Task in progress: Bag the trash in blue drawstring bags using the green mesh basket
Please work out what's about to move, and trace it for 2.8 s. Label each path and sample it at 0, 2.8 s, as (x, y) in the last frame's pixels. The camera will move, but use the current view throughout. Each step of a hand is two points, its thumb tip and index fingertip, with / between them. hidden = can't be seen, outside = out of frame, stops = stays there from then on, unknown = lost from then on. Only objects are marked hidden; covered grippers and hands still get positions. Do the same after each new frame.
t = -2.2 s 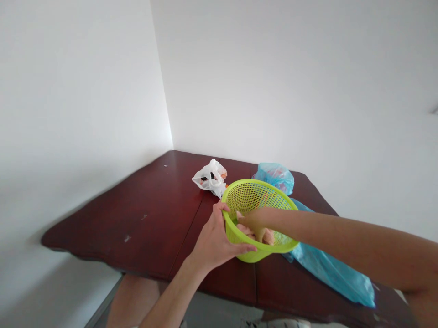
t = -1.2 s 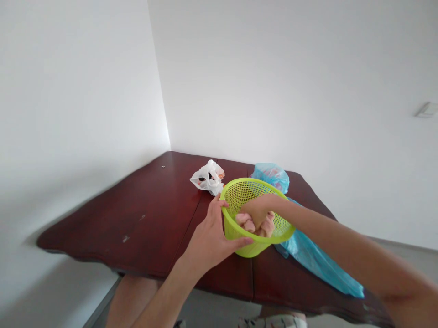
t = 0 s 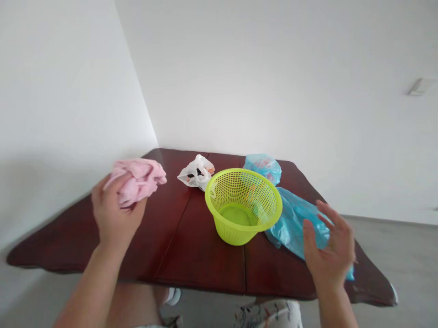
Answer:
blue bag with red drawstring: (298, 225) outside
right hand: (299, 222)/(321, 206) outside/(263, 307)

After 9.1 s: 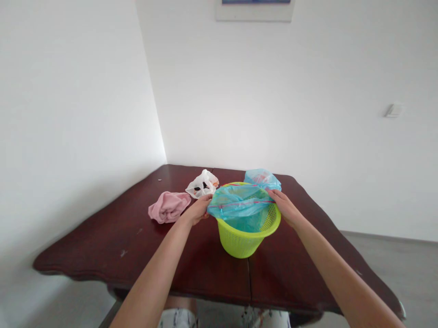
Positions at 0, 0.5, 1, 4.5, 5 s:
blue bag with red drawstring: (242, 207) (250, 207) (254, 208) hidden hidden
white and orange plastic bag: (203, 184) (203, 184) (203, 184) (208, 183) (201, 175)
left hand: (222, 200)/(218, 201) (227, 201)/(222, 195) (218, 187)/(218, 192) (209, 193)/(204, 193) (203, 186)/(199, 184)
right hand: (267, 190)/(267, 196) (276, 197)/(264, 199) (279, 198)/(269, 203) unknown

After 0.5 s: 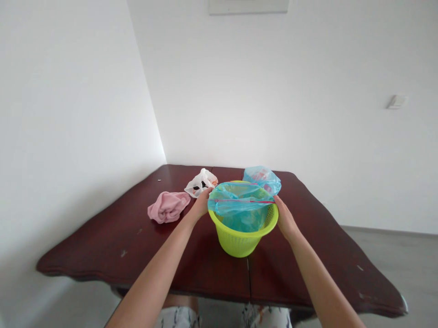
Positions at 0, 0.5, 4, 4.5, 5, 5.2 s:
blue bag with red drawstring: (242, 206) (245, 207) hidden hidden (255, 201) (255, 201)
white and orange plastic bag: (201, 183) (201, 183) (206, 183) (198, 175) (186, 149) (235, 180)
left hand: (225, 200)/(220, 194) (215, 186)/(216, 191) (208, 192)/(203, 192) (202, 186)/(197, 184) (189, 165)/(183, 159) (213, 182)/(220, 168)

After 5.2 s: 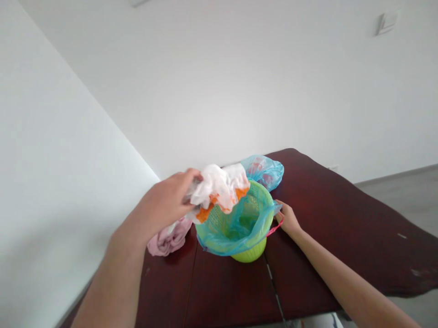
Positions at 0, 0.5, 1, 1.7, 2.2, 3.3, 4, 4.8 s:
blue bag with red drawstring: (237, 226) (237, 226) (237, 226) (224, 217) (182, 255) (201, 248) (218, 227) hidden
white and orange plastic bag: (218, 189) (245, 214) (241, 216) (230, 228) stops
left hand: (195, 199)/(196, 181) (249, 200)/(253, 202) (238, 218)/(246, 208) (212, 225)/(209, 216) (201, 237)/(199, 241) (196, 211)/(189, 212) (201, 197)/(202, 192) (183, 195)/(179, 203)

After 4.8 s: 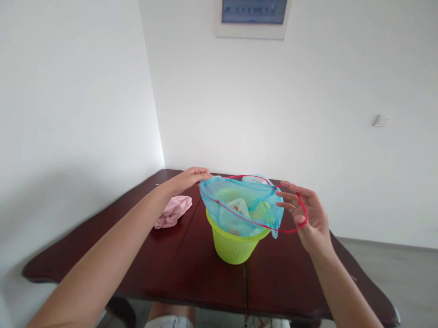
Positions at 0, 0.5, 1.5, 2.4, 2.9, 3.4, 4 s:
blue bag with red drawstring: (241, 206) (243, 213) (245, 206) (235, 212) (255, 232) (244, 235) (241, 226)
left hand: (214, 179)/(204, 184) (248, 187)/(240, 191) (208, 180)/(183, 146) (160, 152)/(157, 133) (274, 231)/(250, 153) (265, 184)/(258, 208) (239, 170)/(252, 178)
right hand: (297, 215)/(292, 190) (320, 244)/(307, 206) (299, 186)/(318, 162) (289, 192)/(300, 182) (288, 196)/(300, 182) (289, 197)/(285, 175) (280, 196)/(279, 223)

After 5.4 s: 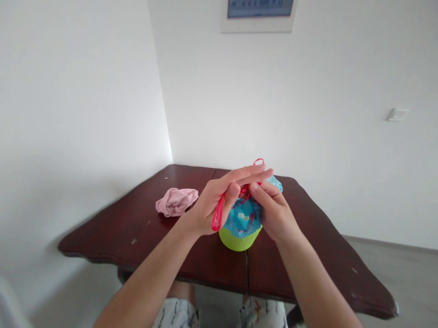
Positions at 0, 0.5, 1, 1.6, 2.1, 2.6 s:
blue bag with red drawstring: (243, 216) (246, 210) (239, 206) (242, 137) (234, 162) (229, 179)
left hand: (238, 188)/(263, 166) (233, 202)/(243, 194) (226, 211)/(234, 198) (206, 212)/(210, 213) (207, 216)/(211, 219) (208, 215)/(211, 219)
right hand: (250, 182)/(243, 195) (271, 171)/(266, 190) (238, 201)/(242, 211) (239, 145)/(246, 124) unknown

